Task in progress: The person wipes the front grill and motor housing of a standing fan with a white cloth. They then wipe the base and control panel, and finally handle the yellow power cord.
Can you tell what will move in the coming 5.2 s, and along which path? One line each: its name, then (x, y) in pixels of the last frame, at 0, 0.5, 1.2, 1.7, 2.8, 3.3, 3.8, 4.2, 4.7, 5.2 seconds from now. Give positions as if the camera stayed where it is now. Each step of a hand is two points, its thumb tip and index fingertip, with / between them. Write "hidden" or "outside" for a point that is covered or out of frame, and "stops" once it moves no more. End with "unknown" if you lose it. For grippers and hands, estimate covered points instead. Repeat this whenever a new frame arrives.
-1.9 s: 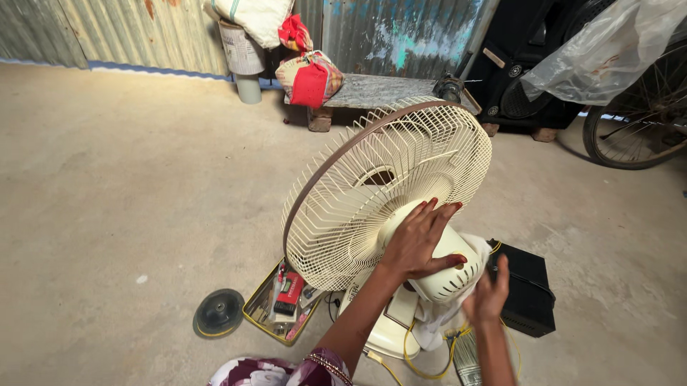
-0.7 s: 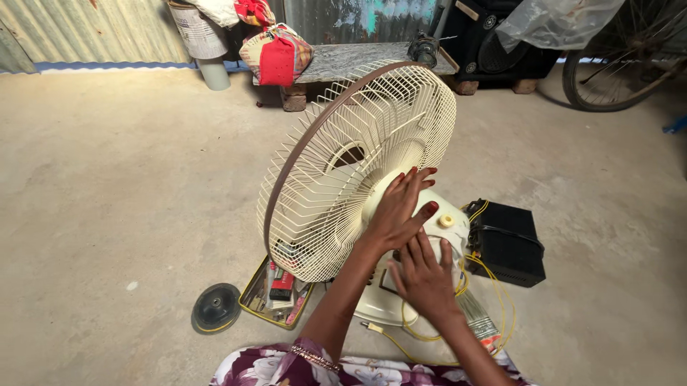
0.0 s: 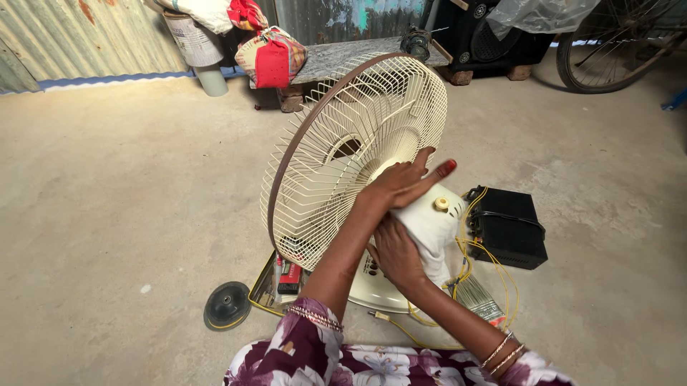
white cloth: (429, 238) (432, 233) (427, 257) (433, 259) (443, 272) (448, 266) (448, 273) (442, 269) (442, 276) (438, 275)
left hand: (450, 163)/(427, 147) (449, 157)/(428, 149) (456, 170)/(434, 150) (454, 174)/(435, 151) (454, 181)/(430, 152) (440, 206)/(425, 169) (406, 246)/(391, 235) (398, 236)/(400, 240) stops
right hand: (367, 245)/(380, 216) (371, 233)/(382, 198) (394, 261)/(378, 238) (412, 256)/(375, 249) (419, 260)/(396, 241) (411, 265)/(407, 244) (407, 243)/(418, 239) (426, 250)/(425, 244) (403, 242)/(414, 239) (406, 242)/(418, 235)

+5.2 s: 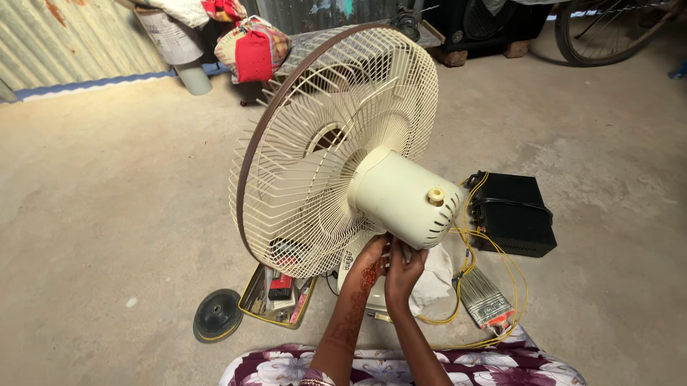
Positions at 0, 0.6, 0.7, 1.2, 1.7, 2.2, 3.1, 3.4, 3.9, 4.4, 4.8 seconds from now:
white cloth: (433, 277) (432, 265) (438, 272) (444, 266) (447, 263) (445, 267) (441, 286) (437, 274) (433, 277) (423, 275) (426, 272)
left hand: (389, 232)/(393, 236) (390, 231)/(381, 227) (387, 236)/(378, 229) (384, 240)/(385, 232) (386, 240)/(387, 231) (385, 239)/(387, 231) (389, 237)/(388, 236) (395, 231)/(391, 226) (394, 224)/(391, 218) (388, 227)/(391, 218) (390, 228)/(387, 214)
right hand: (397, 243)/(410, 235) (427, 249)/(424, 238) (431, 246)/(429, 230) (413, 253)/(414, 244) (417, 252)/(417, 244) (411, 251)/(415, 241) (414, 261)/(414, 258) (408, 251)/(410, 242) (400, 266)/(407, 243) (377, 253)/(395, 228) (374, 295)/(386, 273)

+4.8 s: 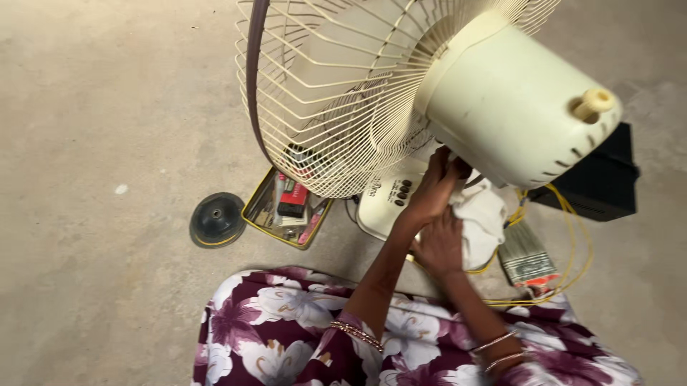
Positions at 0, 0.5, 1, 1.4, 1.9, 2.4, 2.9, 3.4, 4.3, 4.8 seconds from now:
white cloth: (479, 220) (477, 224) (486, 232) (478, 235) (474, 239) (473, 235) (483, 228) (472, 231) (452, 238) (453, 244)
left hand: (455, 159)/(449, 141) (451, 166)/(445, 147) (449, 166)/(444, 146) (451, 172)/(447, 150) (458, 175)/(460, 167) (422, 222)/(421, 204) (423, 226)/(421, 208) (419, 213)/(424, 189) (413, 194)/(420, 174) (415, 206)/(425, 180)
right hand: (409, 236)/(428, 213) (408, 253)/(420, 227) (422, 258)/(425, 229) (390, 259)/(399, 232) (384, 219)/(422, 199) (386, 256)/(401, 223) (421, 255)/(414, 231) (472, 228)/(469, 204) (495, 217)/(489, 218) (451, 210)/(457, 199)

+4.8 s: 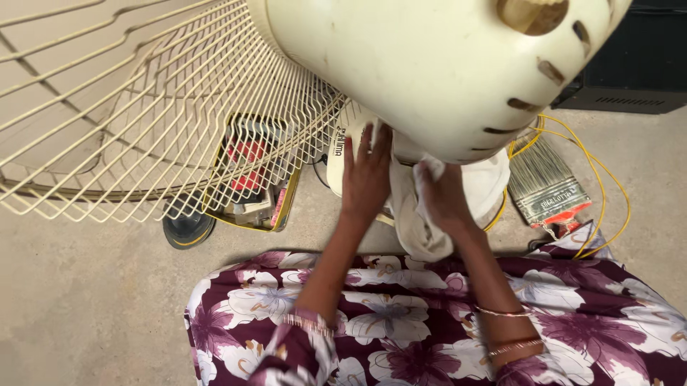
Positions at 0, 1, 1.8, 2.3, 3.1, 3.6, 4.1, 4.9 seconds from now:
white cloth: (435, 204) (427, 199) (414, 202) (412, 200) (413, 203) (420, 196) (425, 196) (456, 216)
left hand: (380, 165)/(386, 129) (382, 165)/(381, 155) (378, 198)/(349, 167) (353, 176)/(330, 150) (362, 183)/(345, 154) (371, 139)/(360, 121) (390, 137)/(385, 108) (383, 220)/(404, 192)
right hand: (423, 162)/(433, 144) (405, 173)/(427, 147) (402, 172)/(438, 135) (400, 176)/(439, 135) (401, 178)/(439, 139) (424, 176)/(444, 140) (411, 170)/(438, 158) (437, 174)/(444, 149)

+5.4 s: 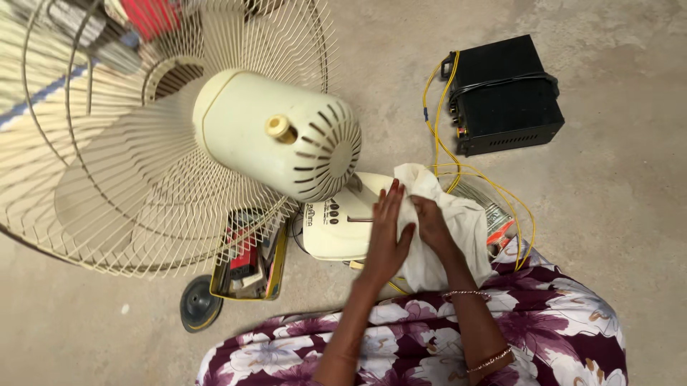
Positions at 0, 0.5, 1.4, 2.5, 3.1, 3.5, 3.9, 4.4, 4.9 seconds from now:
white cloth: (442, 234) (439, 225) (440, 207) (414, 202) (488, 203) (443, 174) (424, 138) (437, 158) (404, 235)
yellow power cord: (456, 177) (455, 177) (453, 172) (436, 153) (441, 105) outside outside outside (407, 142)
left hand: (407, 224)/(405, 195) (388, 249)/(387, 234) (386, 242)/(368, 228) (382, 220)/(388, 230) (355, 164)/(368, 150) outside outside (373, 30)/outside (397, 266)/(408, 225)
right hand: (409, 199)/(407, 204) (380, 212)/(382, 195) (395, 207)/(400, 180) (393, 210)/(394, 194) (603, 177)/(604, 165) (457, 183)/(473, 168) (397, 207)/(419, 179) (434, 159)/(432, 157) (396, 219)/(410, 193)

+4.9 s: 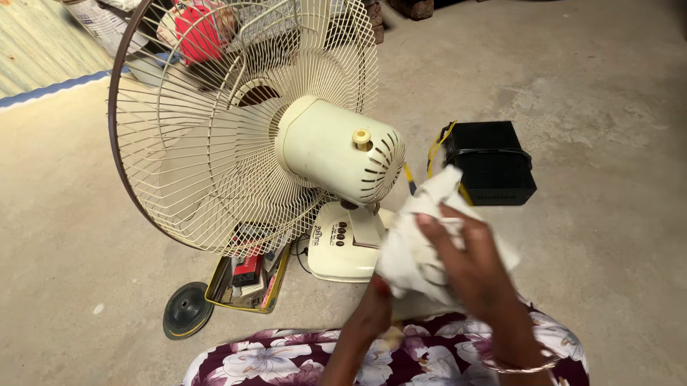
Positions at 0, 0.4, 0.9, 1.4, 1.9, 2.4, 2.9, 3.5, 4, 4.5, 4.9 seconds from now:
white cloth: (429, 241) (462, 250) (420, 243) (417, 254) (430, 265) (424, 222) (427, 226) (437, 232) (408, 319) (438, 302) (360, 328)
yellow power cord: (421, 182) (404, 197) (414, 192) (399, 182) (399, 208) (428, 220) (429, 224) (433, 236) (335, 275) (270, 308) (331, 321)
left hand: (422, 265)/(427, 239) (376, 269)/(388, 234) (393, 234)/(383, 165) (410, 238)/(380, 194) (417, 253)/(388, 212) (448, 286)/(426, 230) (434, 272)/(422, 228) (408, 296)/(411, 265) (297, 267)/(356, 251) (180, 320)/(199, 332) (284, 339)/(278, 337)
right hand: (429, 226)/(434, 212) (555, 180)/(544, 197) (492, 186)/(491, 189) (418, 186)/(412, 195) (443, 156)/(441, 177) (412, 112)/(410, 113) (436, 123)/(436, 116) (459, 144)/(461, 128) (375, 318)/(372, 299) (552, 210)/(533, 219) (397, 257)/(412, 259)

